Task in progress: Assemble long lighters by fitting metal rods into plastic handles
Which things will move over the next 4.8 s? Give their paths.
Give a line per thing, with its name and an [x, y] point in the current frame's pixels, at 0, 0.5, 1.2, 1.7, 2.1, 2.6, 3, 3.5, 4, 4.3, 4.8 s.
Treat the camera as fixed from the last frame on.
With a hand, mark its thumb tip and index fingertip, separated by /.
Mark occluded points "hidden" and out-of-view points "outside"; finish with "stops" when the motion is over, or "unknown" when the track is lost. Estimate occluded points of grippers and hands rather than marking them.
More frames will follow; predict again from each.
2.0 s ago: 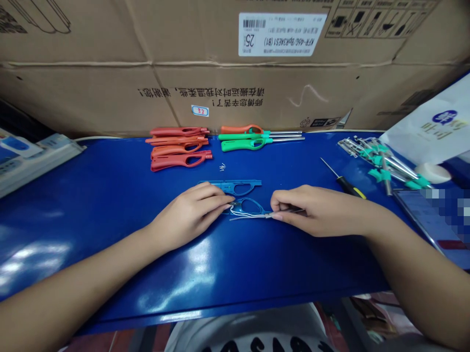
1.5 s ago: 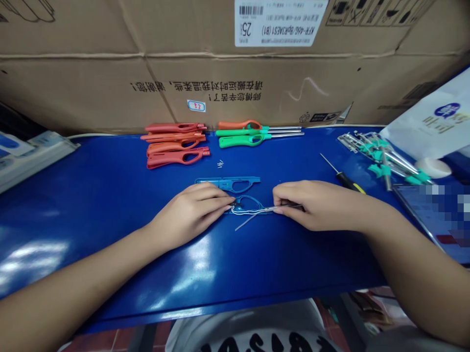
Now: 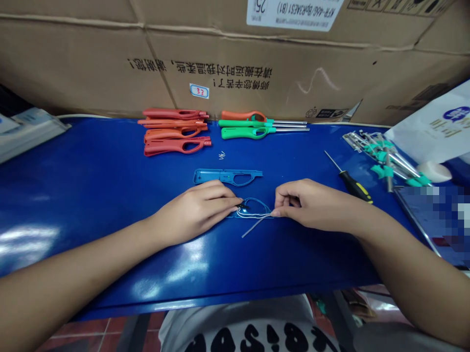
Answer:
metal rod with green collar and wires: [294, 210] [294, 216] [294, 225] [299, 220] [303, 216] [307, 212] [306, 208] [307, 209] [296, 211] stops
left hand: [234, 211]/[247, 204] [235, 210]/[245, 204] [235, 210]/[245, 205] [235, 212]/[244, 207] [236, 215]/[245, 208] [237, 214]/[245, 207] [238, 224]/[247, 201] [240, 224]/[248, 200] [231, 218]/[251, 213] stops
right hand: [270, 212]/[282, 216] [266, 214]/[260, 207] [277, 232]/[273, 239] [262, 217]/[255, 220] [263, 217]/[258, 221] [253, 212]/[243, 208] [260, 209]/[241, 208] [262, 209]/[243, 207] [270, 215]/[267, 216] [269, 215]/[268, 220] [268, 210]/[267, 218]

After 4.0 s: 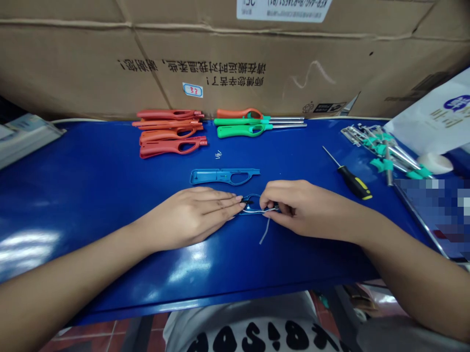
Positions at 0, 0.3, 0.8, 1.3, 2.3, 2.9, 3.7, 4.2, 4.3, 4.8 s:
metal rod with green collar and wires: [294, 208] [294, 209] [293, 209] [293, 210] [294, 210] [294, 211] [293, 211] [293, 212] [294, 212] [303, 209]
right hand: [268, 213]/[265, 215] [267, 214]/[266, 218] [266, 209]/[265, 217] [269, 207]/[266, 215] [266, 207]/[266, 212] [269, 210]/[265, 212] [262, 209]/[265, 214] [261, 210]/[265, 212] [261, 210]/[265, 212] [276, 180]/[276, 181]

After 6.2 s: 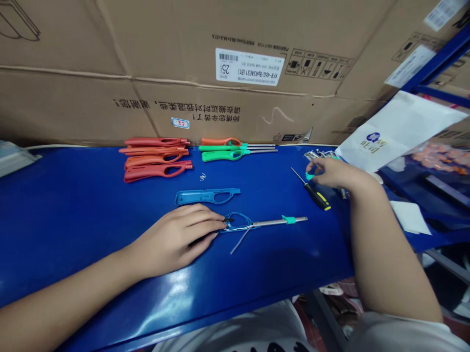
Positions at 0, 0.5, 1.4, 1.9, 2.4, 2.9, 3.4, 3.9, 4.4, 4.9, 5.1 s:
metal rod with green collar and wires: [280, 222] [280, 222] [280, 222] hidden hidden hidden hidden [271, 214] [268, 214] [265, 213] hidden
small green plastic trigger: [310, 176] [265, 181] [249, 201] [242, 211] [232, 223] [231, 225] [231, 223] [228, 225] [228, 227] [226, 224] [228, 222]
left hand: [213, 235]/[229, 229] [214, 235]/[231, 228] [213, 232]/[229, 221] [214, 232]/[230, 220] [217, 235]/[231, 223] [216, 235]/[231, 225] [217, 236]/[231, 222] [220, 238]/[226, 216] [221, 232]/[223, 227] [220, 228]/[217, 224] [221, 228]/[220, 216]
right hand: [316, 181]/[307, 174] [270, 181]/[263, 182] [259, 205]/[261, 207] [251, 215]/[253, 218] [242, 228]/[245, 232] [241, 229]/[245, 234] [240, 227]/[243, 234] [235, 230]/[232, 217] [234, 230]/[228, 223] [242, 230]/[230, 216] [242, 224]/[233, 218]

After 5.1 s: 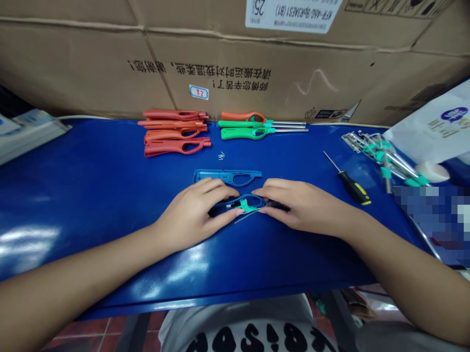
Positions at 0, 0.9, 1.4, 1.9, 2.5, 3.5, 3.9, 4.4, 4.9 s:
left hand: [240, 211]/[239, 199] [234, 210]/[236, 201] [234, 208]/[240, 195] [229, 214]/[241, 197] [226, 215]/[244, 201] [236, 211]/[243, 202] [231, 202]/[240, 200] [231, 203]/[241, 205] [232, 207]/[242, 206]
right hand: [262, 210]/[252, 202] [263, 210]/[262, 212] [264, 199]/[258, 201] [321, 146]/[315, 141] unknown

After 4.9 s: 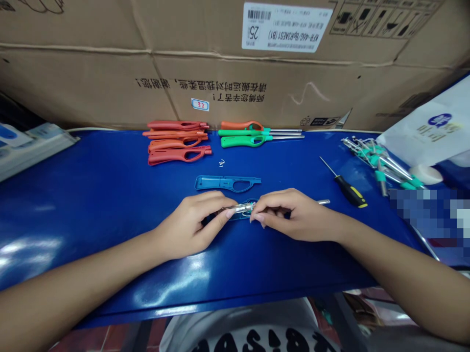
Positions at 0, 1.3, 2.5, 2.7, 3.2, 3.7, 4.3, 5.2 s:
right hand: [254, 217]/[255, 225] [255, 207]/[256, 216] [255, 211]/[256, 220] stops

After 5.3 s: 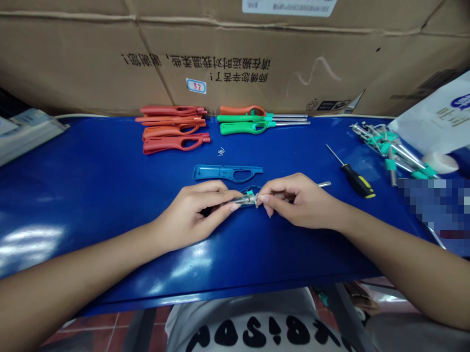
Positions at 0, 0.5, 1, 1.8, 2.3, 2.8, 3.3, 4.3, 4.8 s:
clear lighter fuel tank: [240, 200] [238, 195] [237, 196] [239, 195] [239, 195] [233, 197] [231, 204] stops
left hand: [236, 207]/[249, 198] [236, 201]/[243, 192] [238, 201]/[247, 192] [237, 202]/[246, 191] [237, 203]/[247, 192] [232, 202]/[242, 192] [230, 207]/[240, 204] [230, 208]/[236, 203] [234, 215]/[251, 208]
right hand: [258, 202]/[262, 211] [255, 192]/[260, 194] [253, 189]/[259, 195] [253, 188]/[258, 197] [254, 193]/[260, 195] [263, 207]/[248, 185] [266, 202]/[252, 189] [269, 201]/[251, 190] [265, 205]/[248, 193]

